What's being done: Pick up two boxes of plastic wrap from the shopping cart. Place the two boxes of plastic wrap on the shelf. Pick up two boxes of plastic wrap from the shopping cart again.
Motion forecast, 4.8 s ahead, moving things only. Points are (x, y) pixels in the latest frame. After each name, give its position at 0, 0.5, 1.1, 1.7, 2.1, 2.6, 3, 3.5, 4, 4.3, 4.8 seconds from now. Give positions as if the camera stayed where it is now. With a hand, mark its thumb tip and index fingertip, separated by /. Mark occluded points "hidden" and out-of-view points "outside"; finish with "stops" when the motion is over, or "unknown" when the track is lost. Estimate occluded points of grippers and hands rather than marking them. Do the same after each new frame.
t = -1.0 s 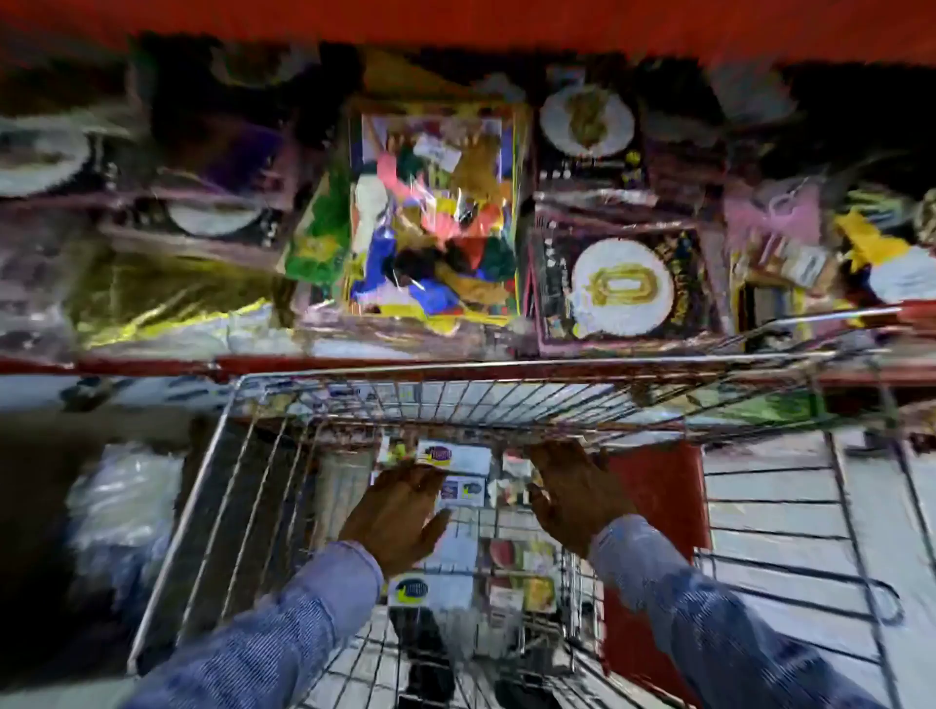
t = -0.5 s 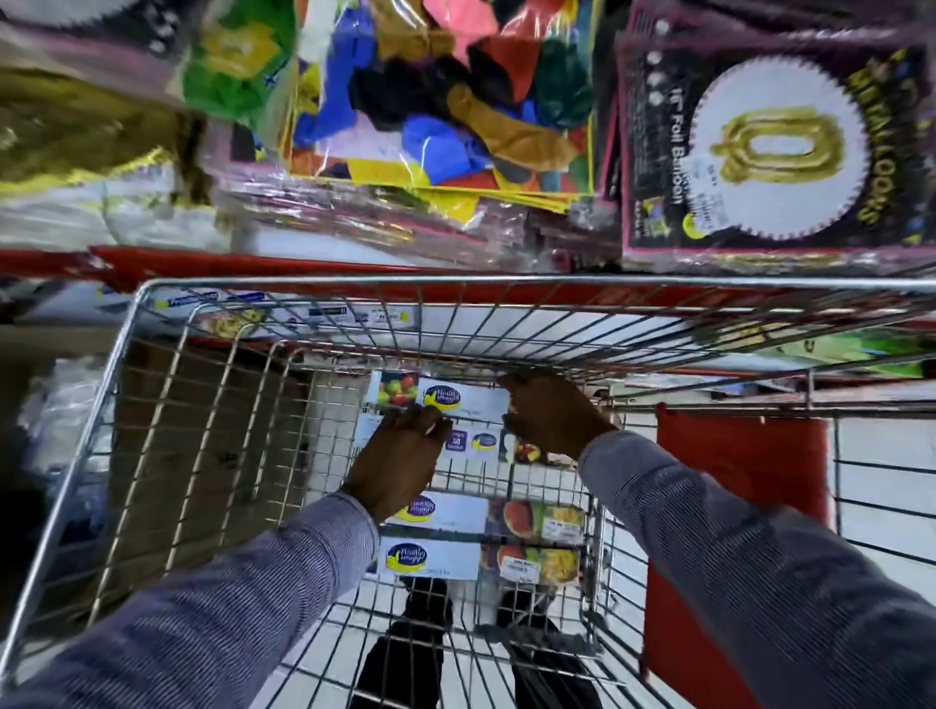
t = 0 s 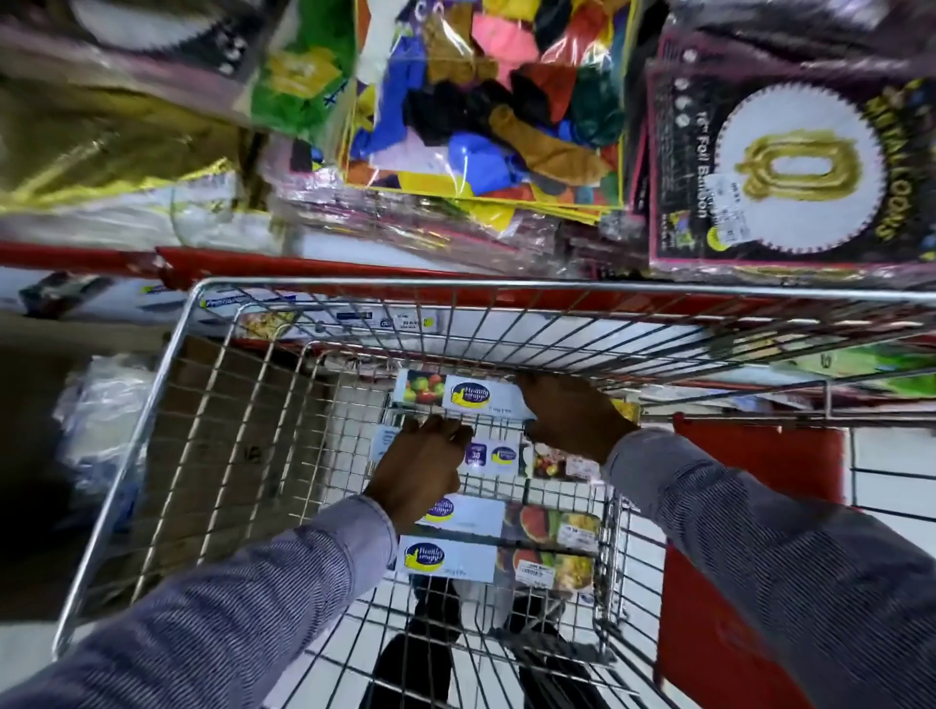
light blue plastic wrap box: (512, 401) (571, 321) hidden hidden hidden hidden hidden hidden hidden hidden hidden
light blue plastic wrap box: (487, 455) (572, 505) hidden hidden hidden hidden hidden hidden hidden hidden hidden
left hand: (448, 468)/(463, 419) (479, 619)/(504, 441) unknown
right hand: (529, 422)/(523, 370) (639, 405)/(659, 290) unknown

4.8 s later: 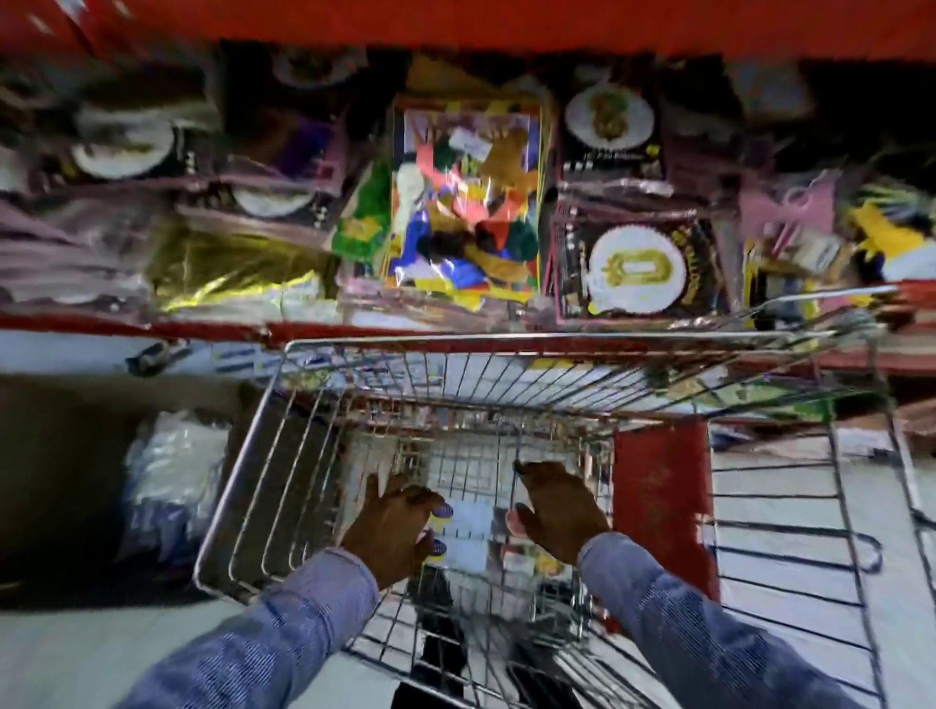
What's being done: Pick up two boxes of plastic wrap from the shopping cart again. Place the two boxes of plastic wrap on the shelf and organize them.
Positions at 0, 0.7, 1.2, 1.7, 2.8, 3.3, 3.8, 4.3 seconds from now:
light blue plastic wrap box: (486, 519) (487, 495) (475, 431) outside outside outside outside outside
light blue plastic wrap box: (483, 556) (468, 557) (467, 524) (515, 328) outside outside outside outside
left hand: (435, 534)/(444, 503) (432, 561)/(441, 544) (445, 532)/(463, 492) (469, 381)/(484, 266) outside outside outside outside
right hand: (518, 502)/(518, 456) (501, 510)/(499, 478) (495, 457)/(499, 411) (559, 86)/(569, 5) outside outside outside outside

